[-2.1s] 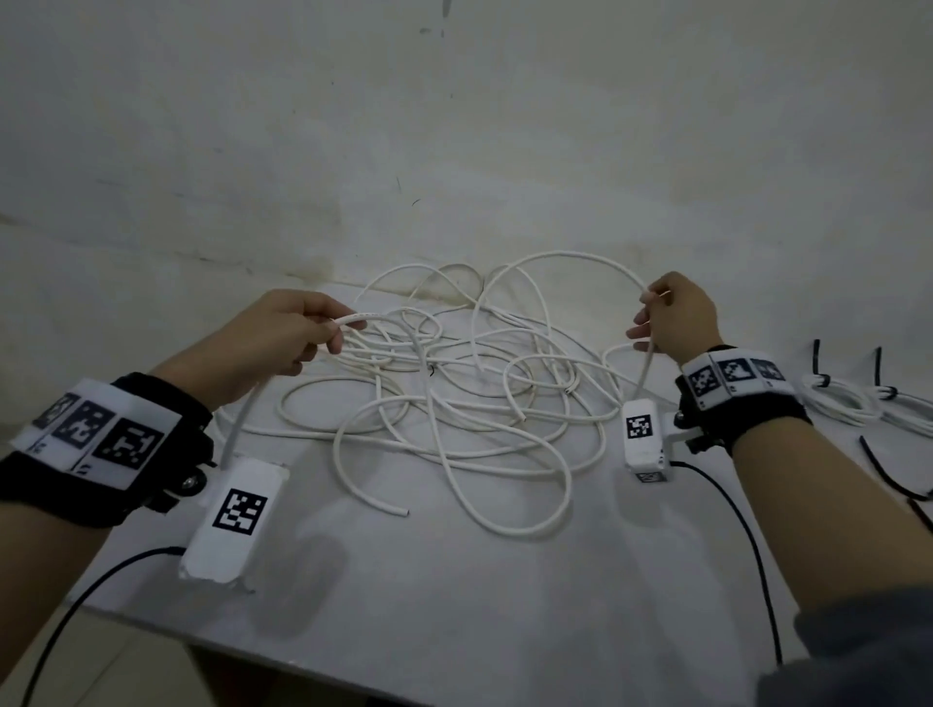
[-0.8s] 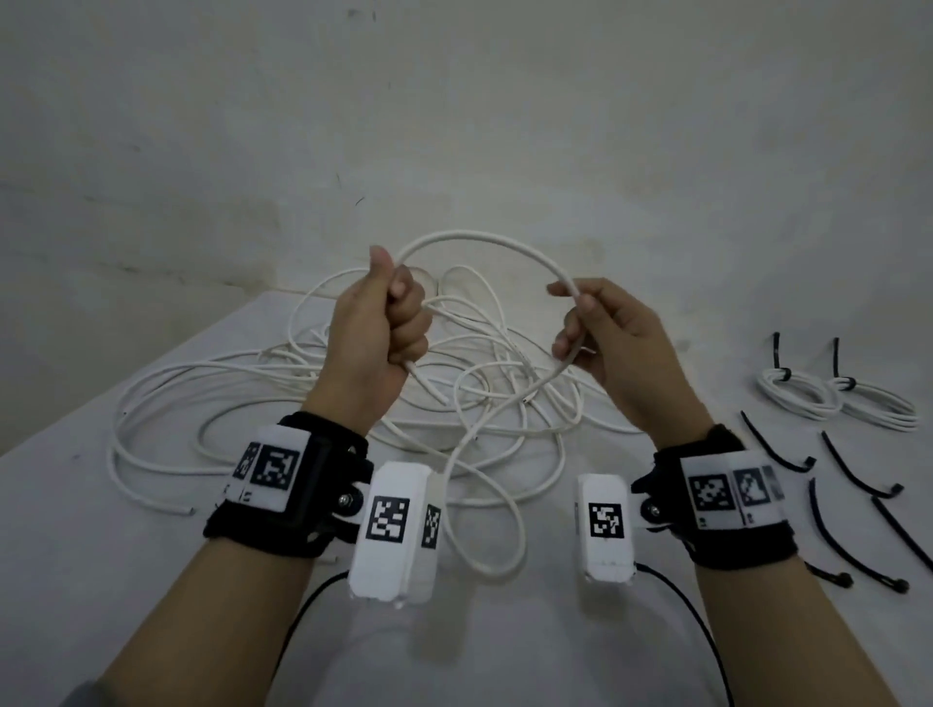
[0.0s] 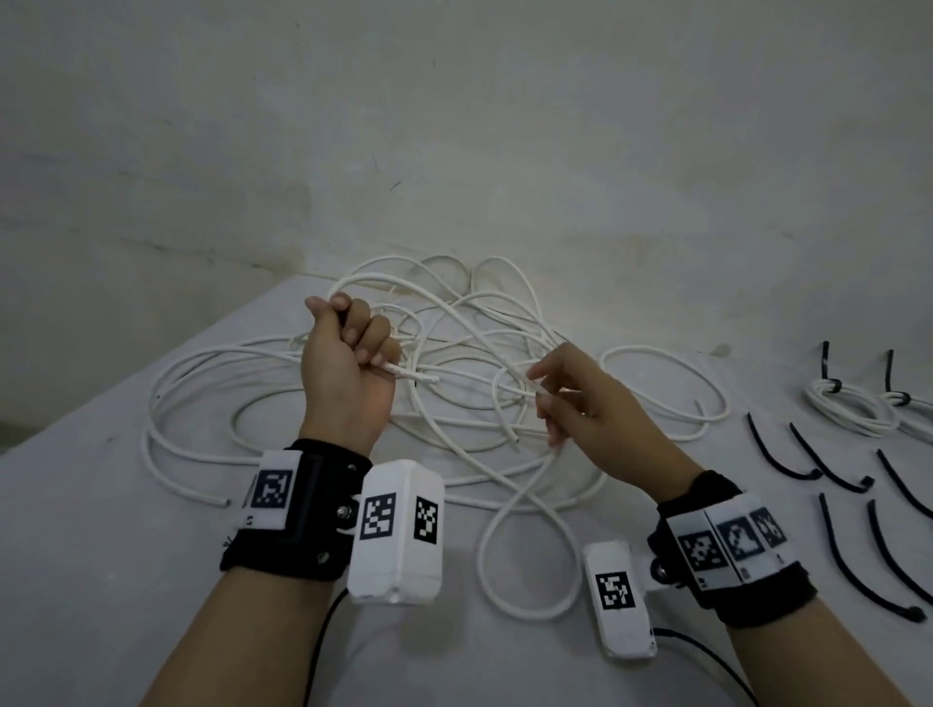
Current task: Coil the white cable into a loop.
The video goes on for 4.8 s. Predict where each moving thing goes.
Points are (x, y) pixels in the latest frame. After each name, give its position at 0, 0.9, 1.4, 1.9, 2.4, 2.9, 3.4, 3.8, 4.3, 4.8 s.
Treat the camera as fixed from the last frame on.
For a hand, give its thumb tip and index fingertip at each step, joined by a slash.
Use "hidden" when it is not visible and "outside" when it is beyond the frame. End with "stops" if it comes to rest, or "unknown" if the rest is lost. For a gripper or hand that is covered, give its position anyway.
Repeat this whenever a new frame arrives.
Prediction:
white cable: (488, 408) (553, 440) (590, 450) (549, 394) (527, 350) (564, 357) (633, 434) (642, 449) (627, 424) (629, 436)
left hand: (314, 294)/(347, 309) (517, 345)/(538, 402) (561, 372)/(550, 438) (495, 334)/(486, 380) (470, 289)/(481, 323) (515, 269)/(527, 317) (629, 365)/(629, 427) (638, 372)/(619, 431) (625, 357)/(608, 394) (621, 357)/(597, 397)
right hand: (545, 398)/(537, 385) (544, 413)/(539, 394) (589, 401)/(593, 424) (600, 458)/(607, 452) (644, 405)/(653, 421) (594, 468)/(592, 473) (633, 410)/(668, 404) (648, 393)/(656, 392) (642, 398)/(627, 392) (679, 368)/(662, 415)

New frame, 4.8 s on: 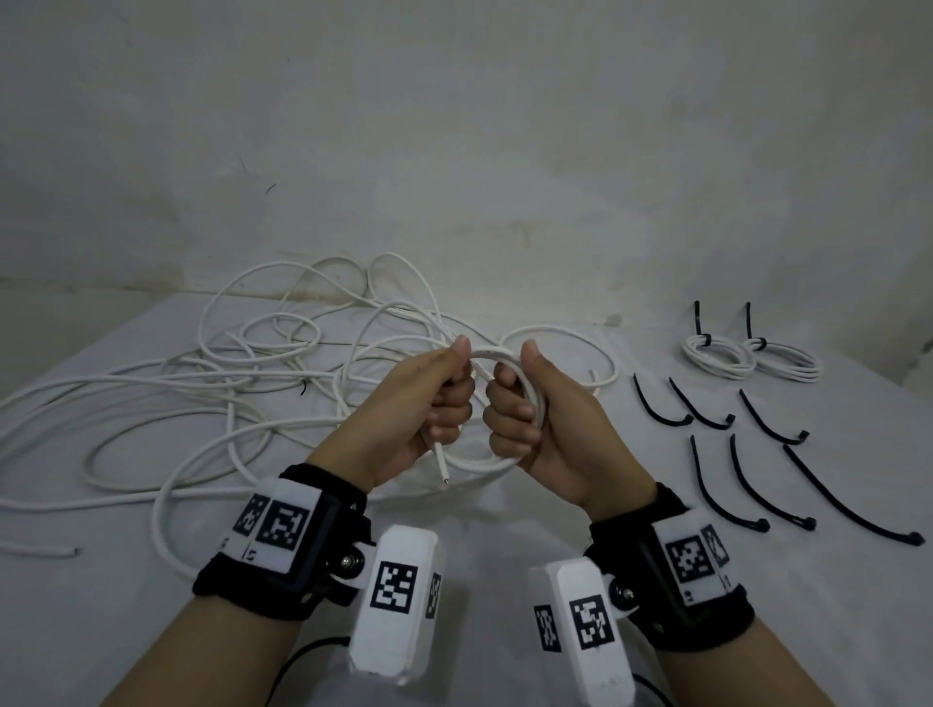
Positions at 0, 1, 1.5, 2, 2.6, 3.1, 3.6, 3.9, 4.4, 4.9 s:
white cable: (488, 408) (520, 383) (480, 404) (477, 405) (469, 413) (466, 399) (454, 383) (459, 391) (460, 390) (485, 374)
left hand: (472, 333)/(454, 375) (393, 335)/(408, 345) (452, 334)/(483, 317) (468, 347)/(508, 337) (468, 344)/(496, 334) (487, 360)/(480, 361) (462, 332)/(460, 358) (455, 326)/(456, 369) (416, 318)/(469, 391) (486, 407)/(498, 403)
right hand: (527, 337)/(515, 383) (595, 326)/(591, 378) (527, 345)/(538, 394) (510, 344)/(504, 385) (494, 389)/(498, 343) (488, 353)/(501, 364) (477, 340)/(471, 372) (497, 338)/(480, 380) (523, 316)/(530, 385) (561, 312)/(556, 381)

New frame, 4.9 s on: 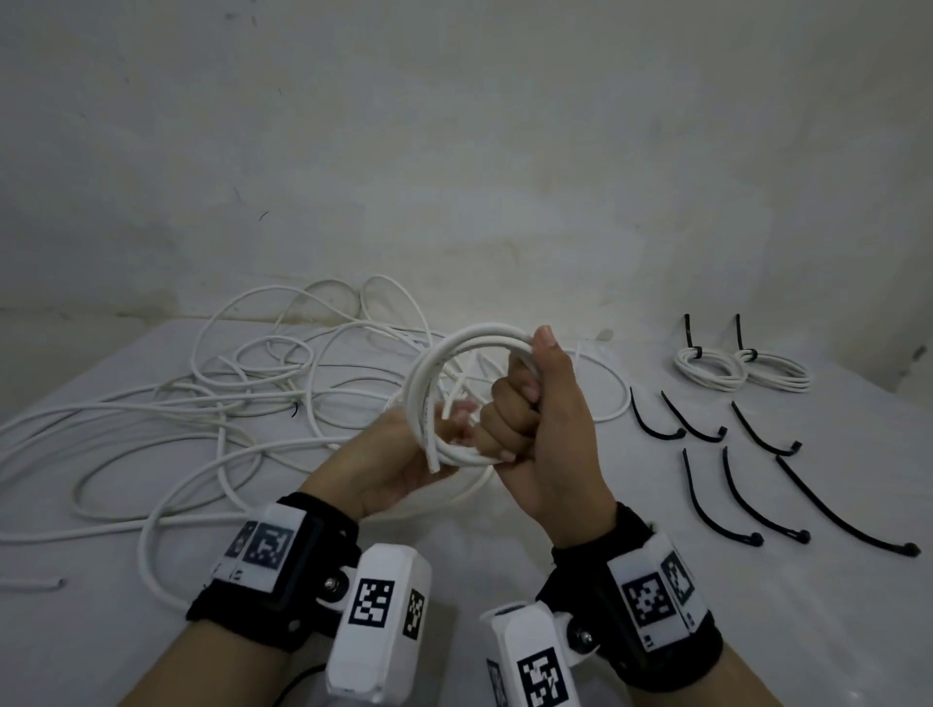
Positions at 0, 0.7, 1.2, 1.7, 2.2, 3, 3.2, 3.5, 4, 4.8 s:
white cable: (469, 394) (493, 390) (473, 409) (448, 419) (448, 427) (414, 366) (425, 366) (432, 372) (500, 330) (522, 355)
left hand: (473, 426)/(485, 422) (429, 356)/(450, 358) (439, 359)/(462, 341) (440, 368)/(444, 394) (443, 370)/(438, 404) (373, 322)/(392, 347) (387, 327)/(403, 349) (397, 328)/(414, 350) (522, 470)/(502, 397) (459, 381)/(443, 380)
right hand: (541, 331)/(538, 400) (569, 343)/(557, 399) (528, 349)/(530, 409) (497, 355)/(488, 413) (485, 333)/(476, 325) (426, 330)/(421, 301) (436, 327)/(447, 328) (459, 319)/(452, 360) (551, 264)/(566, 332) (604, 298)/(595, 372)

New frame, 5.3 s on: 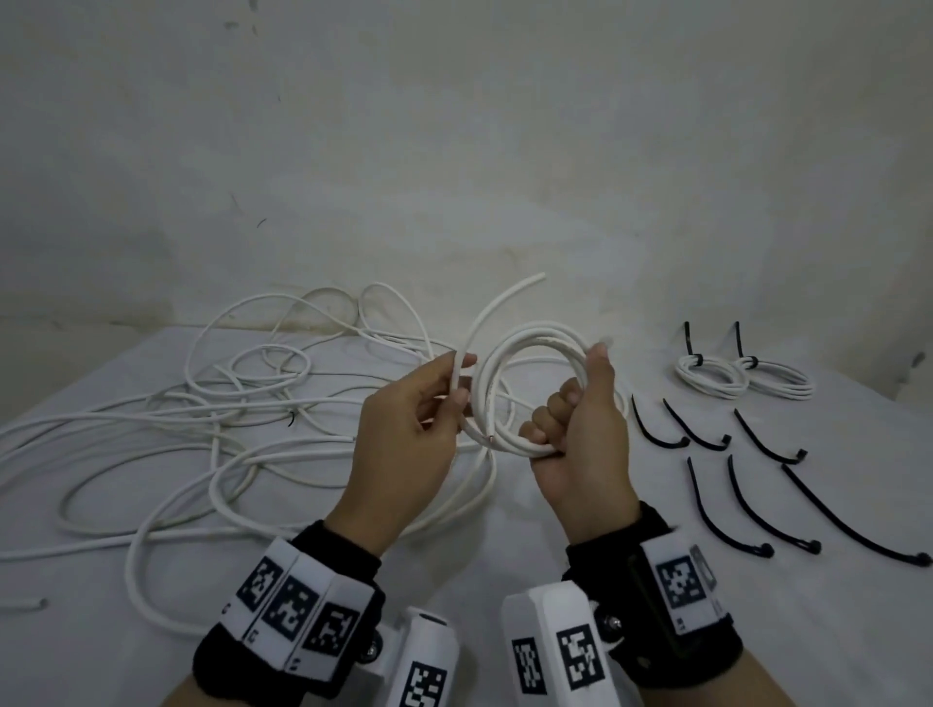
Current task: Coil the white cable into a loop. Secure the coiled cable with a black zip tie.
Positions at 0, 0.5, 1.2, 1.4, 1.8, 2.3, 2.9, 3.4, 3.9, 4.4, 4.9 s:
white cable: (528, 386) (504, 400) (494, 414) (488, 411) (483, 408) (485, 445) (518, 473) (544, 513) (534, 514) (521, 516) (525, 522)
black zip tie: (707, 523) (707, 523) (707, 523) (707, 523) (707, 523) (707, 523) (707, 523) (701, 524) (532, 386) (570, 425) (559, 440)
left hand: (463, 388)/(482, 356) (449, 373)/(481, 340) (448, 374)/(494, 355) (453, 372)/(499, 352) (443, 361)/(466, 340) (470, 388)/(478, 418) (496, 405)/(486, 446) (539, 434)/(521, 481) (530, 437)/(517, 485) (523, 438)/(504, 481) (536, 450)/(532, 465)
right hand: (597, 342)/(584, 403) (555, 343)/(560, 405) (549, 347)/(530, 412) (519, 360)/(524, 407) (497, 368)/(492, 383) (520, 353)/(487, 410) (579, 398)/(556, 443) (702, 534)/(738, 538) (560, 390)/(561, 402) (539, 439)/(537, 453) (531, 452)/(516, 460)

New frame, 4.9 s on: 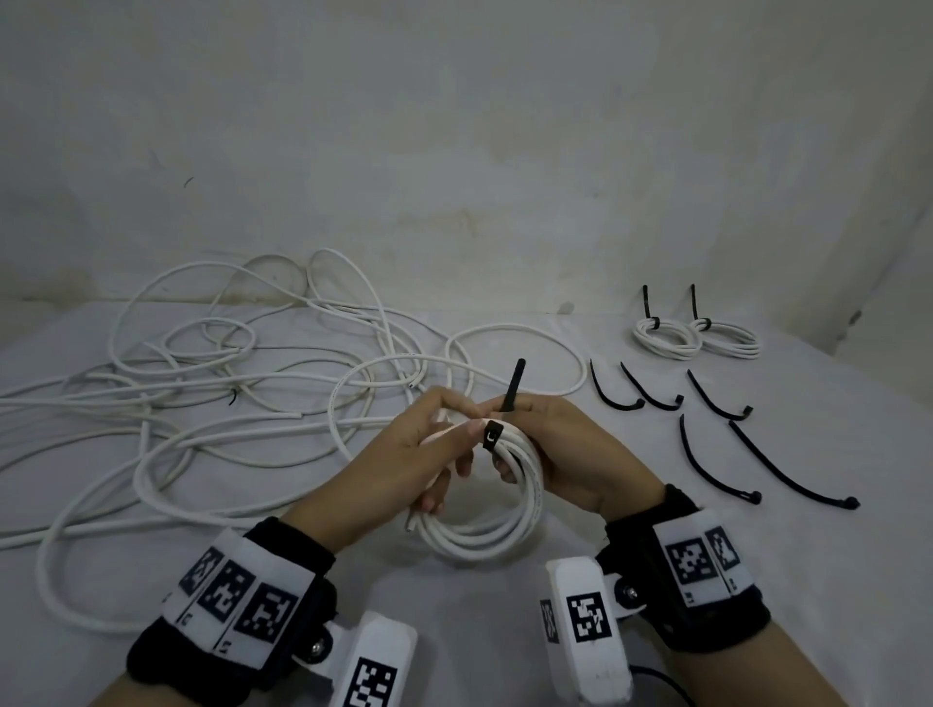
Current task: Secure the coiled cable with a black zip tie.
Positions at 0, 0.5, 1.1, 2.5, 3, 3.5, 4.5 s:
white cable: (475, 490) (461, 495) (463, 488) (462, 510) (462, 514) (466, 493) (475, 511)
black zip tie: (506, 405) (487, 396) (467, 402) (463, 425) (470, 442) (476, 416) (507, 415)
left hand: (484, 417)/(482, 433) (491, 442)/(491, 434) (469, 418)/(474, 416) (478, 433)/(482, 441) (494, 446)/(482, 451) (496, 427)/(471, 435) (499, 439)/(478, 442)
right hand: (483, 419)/(467, 428) (482, 400)/(463, 414) (469, 403)/(483, 401) (475, 405)/(471, 396) (475, 404)/(476, 404) (492, 372)/(504, 380) (520, 350)/(535, 364)

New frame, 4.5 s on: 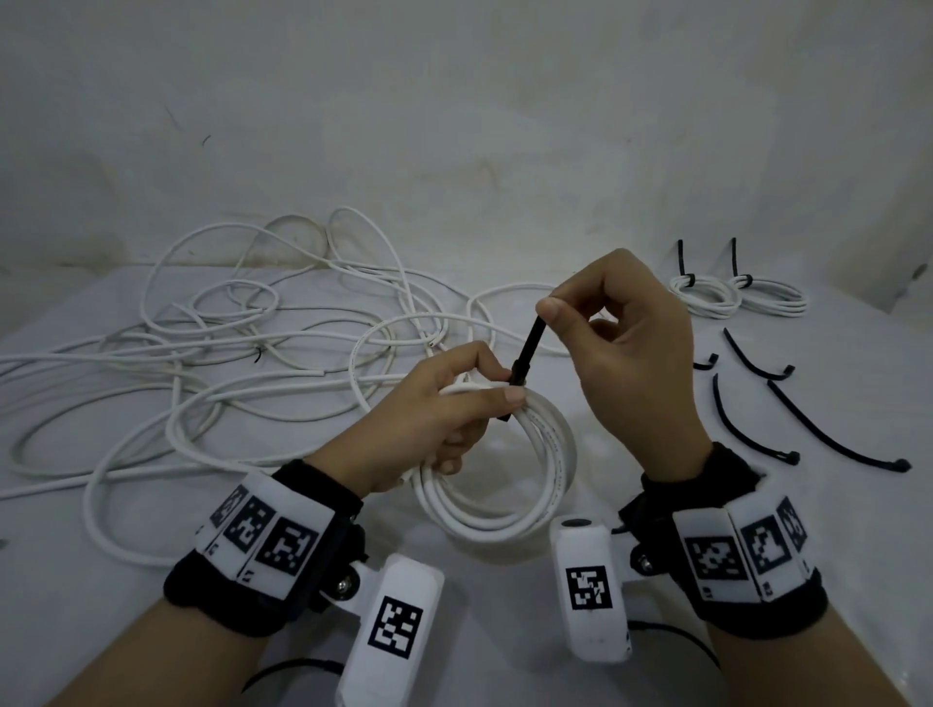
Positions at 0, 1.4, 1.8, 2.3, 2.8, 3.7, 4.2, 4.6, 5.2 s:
white cable: (493, 464) (494, 462) (498, 465) (493, 458) (493, 380) (505, 347) (669, 314) (832, 336) (870, 353)
black zip tie: (523, 360) (514, 362) (518, 364) (524, 356) (487, 281) (520, 231) (660, 197) (808, 255) (833, 313)
left hand: (518, 393)/(497, 395) (516, 393)/(513, 369) (523, 392)/(514, 383) (519, 384)/(512, 380) (430, 309)/(489, 335) (473, 307)/(493, 303) (622, 273)/(650, 241) (728, 298)/(747, 327) (713, 406)/(687, 375)
right hand: (540, 299)/(556, 312) (512, 327)/(527, 332) (517, 324)/(529, 331) (531, 312)/(540, 322) (508, 328)/(500, 329) (544, 280)/(530, 289) (704, 292)/(709, 261) (893, 321)/(856, 314) (898, 337)/(888, 346)

